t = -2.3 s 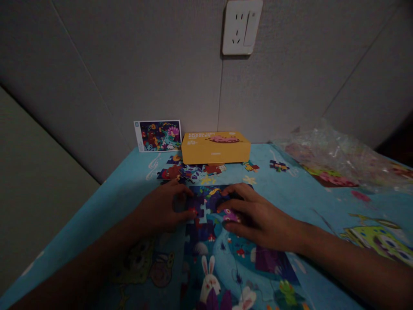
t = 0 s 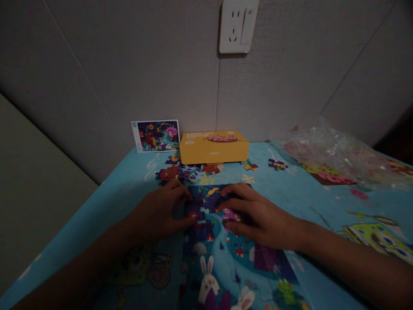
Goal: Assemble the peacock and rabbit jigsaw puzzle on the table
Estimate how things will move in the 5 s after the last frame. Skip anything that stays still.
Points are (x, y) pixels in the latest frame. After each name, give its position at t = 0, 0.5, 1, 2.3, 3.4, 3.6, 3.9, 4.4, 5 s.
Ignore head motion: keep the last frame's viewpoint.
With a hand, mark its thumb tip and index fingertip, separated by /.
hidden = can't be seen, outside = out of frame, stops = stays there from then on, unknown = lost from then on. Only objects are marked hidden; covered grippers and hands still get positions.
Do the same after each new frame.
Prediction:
dark purple puzzle piece: (194, 209) (190, 194) hidden (212, 208) (212, 212) (213, 213) (212, 214) (213, 218) (212, 220)
puzzle piece with orange-haired figure: (277, 164) (277, 164) (275, 164) (228, 208) (229, 208) (229, 209) (228, 209) (228, 213) (227, 215)
left hand: (194, 218)/(190, 202) (189, 199)/(188, 186) unknown
right hand: (229, 226)/(217, 211) (250, 184)/(240, 178) (278, 169)/(275, 160) (225, 211)/(219, 186) (228, 220)/(234, 219) (228, 218)/(236, 221) (237, 210)/(240, 226) (237, 216)/(241, 230) (236, 218)/(243, 230)

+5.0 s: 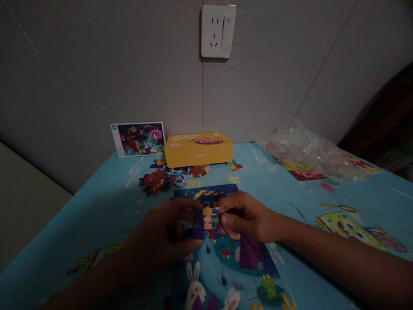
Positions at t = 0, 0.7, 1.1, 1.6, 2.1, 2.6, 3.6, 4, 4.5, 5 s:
dark purple puzzle piece: (198, 224) (198, 225) (198, 225) (198, 225) (198, 225) (197, 224) hidden hidden hidden (255, 170)
puzzle piece with orange-haired figure: (210, 219) (210, 220) (210, 220) (210, 221) (211, 221) (209, 219) (256, 164) (257, 166) (258, 168) (261, 171)
yellow, green and orange puzzle piece: (235, 165) (235, 165) (235, 165) (235, 165) (235, 165) (235, 165) (235, 165) (229, 170) (234, 171) (240, 172)
light blue spotted puzzle piece: (177, 177) (177, 177) (177, 177) (177, 177) (177, 177) (177, 177) (177, 177) (177, 177) (172, 178) (192, 189)
left hand: (196, 240)/(198, 210) (194, 242)/(198, 212) (195, 241)/(198, 213) (194, 241)/(199, 214) (193, 241)/(199, 214) (194, 239)/(200, 211) (168, 190)/(166, 185) (169, 191)/(168, 172) (168, 190)/(171, 186) (182, 201)/(189, 204)
right hand: (220, 221)/(228, 231) (218, 229)/(226, 232) (218, 225)/(227, 235) (219, 224)/(227, 237) (218, 226)/(226, 237) (216, 227)/(224, 233) (247, 168)/(250, 163) (232, 180)/(230, 177) (233, 178)/(231, 179) (212, 217)/(201, 194)

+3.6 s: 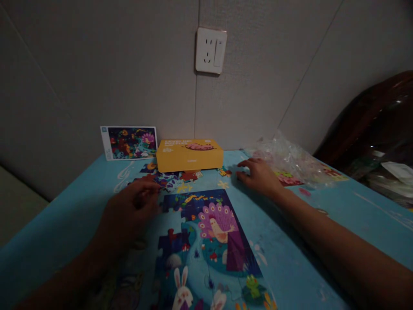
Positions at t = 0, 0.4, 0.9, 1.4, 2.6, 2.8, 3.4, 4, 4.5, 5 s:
light blue spotted puzzle piece: (168, 182) (168, 182) (162, 183) (182, 193) (195, 209) (196, 210) (194, 208) (188, 207) (186, 201) (176, 188)
blue and purple patterned puzzle piece: hidden hidden hidden (187, 190) (199, 202) (199, 201) (202, 204) (204, 211) (201, 210) (225, 179)
left hand: (158, 195)/(157, 190) (159, 195)/(159, 177) (159, 195)/(161, 191) (172, 205)/(179, 208) (182, 224)/(187, 203) (182, 228)/(190, 203) (180, 224)/(184, 220) (178, 207)/(176, 213) (181, 205)/(175, 206) (175, 198)/(165, 193)
right hand: (236, 174)/(238, 169) (222, 185)/(220, 182) (222, 183)/(220, 184) (201, 221)/(191, 199) (204, 213)/(195, 193) (207, 208)/(204, 205) (207, 208)/(199, 206) (208, 212)/(207, 212) (206, 204)/(205, 203) (234, 177)/(230, 175)

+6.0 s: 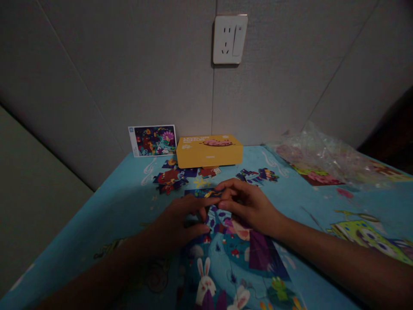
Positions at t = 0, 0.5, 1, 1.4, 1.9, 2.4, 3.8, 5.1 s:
light blue spotted puzzle piece: (216, 217) (190, 195) (190, 209) (185, 190) (196, 212) (192, 214) (241, 175) hidden
red-brown puzzle piece: (168, 177) (168, 177) (168, 177) (168, 177) (168, 177) (168, 177) hidden (153, 169)
left hand: (208, 226)/(218, 202) (186, 204)/(187, 184) (188, 220)/(190, 200) (183, 194)/(182, 182) (189, 208)/(195, 190) (193, 230)/(200, 206) (178, 191)/(179, 176) (160, 173)/(155, 163)
right hand: (219, 204)/(215, 192) (226, 190)/(222, 191) (225, 193)/(220, 196) (225, 195)/(221, 200) (224, 196)/(220, 201) (224, 197)/(221, 203) (250, 178)/(246, 177) (240, 184)/(236, 185)

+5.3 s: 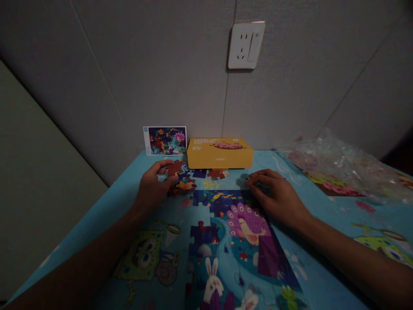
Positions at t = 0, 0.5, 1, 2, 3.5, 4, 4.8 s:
puzzle piece with orange-haired figure: (282, 181) (282, 181) (282, 181) (282, 180) (209, 205) (207, 209) (204, 211)
red-brown puzzle piece: (174, 169) (222, 216) (223, 211) (251, 179) stops
left hand: (178, 176)/(173, 163) (212, 227)/(223, 203) (211, 216)/(219, 205) (198, 194)/(199, 190) (197, 202)/(201, 199) (199, 206)/(200, 205) (203, 215)/(195, 208)
right hand: (252, 187)/(248, 188) (228, 220)/(217, 216) (227, 219)/(229, 208) (279, 180)/(282, 180) (232, 227)/(213, 205) (232, 237)/(208, 215) (233, 241)/(207, 215)

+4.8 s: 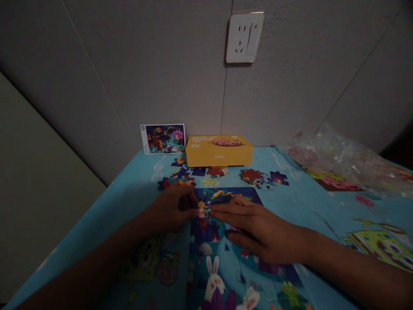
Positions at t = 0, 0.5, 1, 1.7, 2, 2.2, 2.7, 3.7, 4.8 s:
left hand: (202, 213)/(195, 206) (201, 214)/(196, 209) (199, 212)/(194, 216) (204, 217)/(202, 223) (206, 222)/(205, 227) (206, 226)/(206, 233) (205, 227)/(198, 239) (191, 219)/(195, 224) (199, 218)/(196, 223)
right hand: (233, 238)/(206, 213) (231, 239)/(209, 219) (230, 238)/(210, 220) (230, 239)/(212, 224) (230, 238)/(212, 230) (231, 239)/(213, 232) (233, 227)/(227, 232) (254, 200)/(268, 213) (257, 197)/(269, 210)

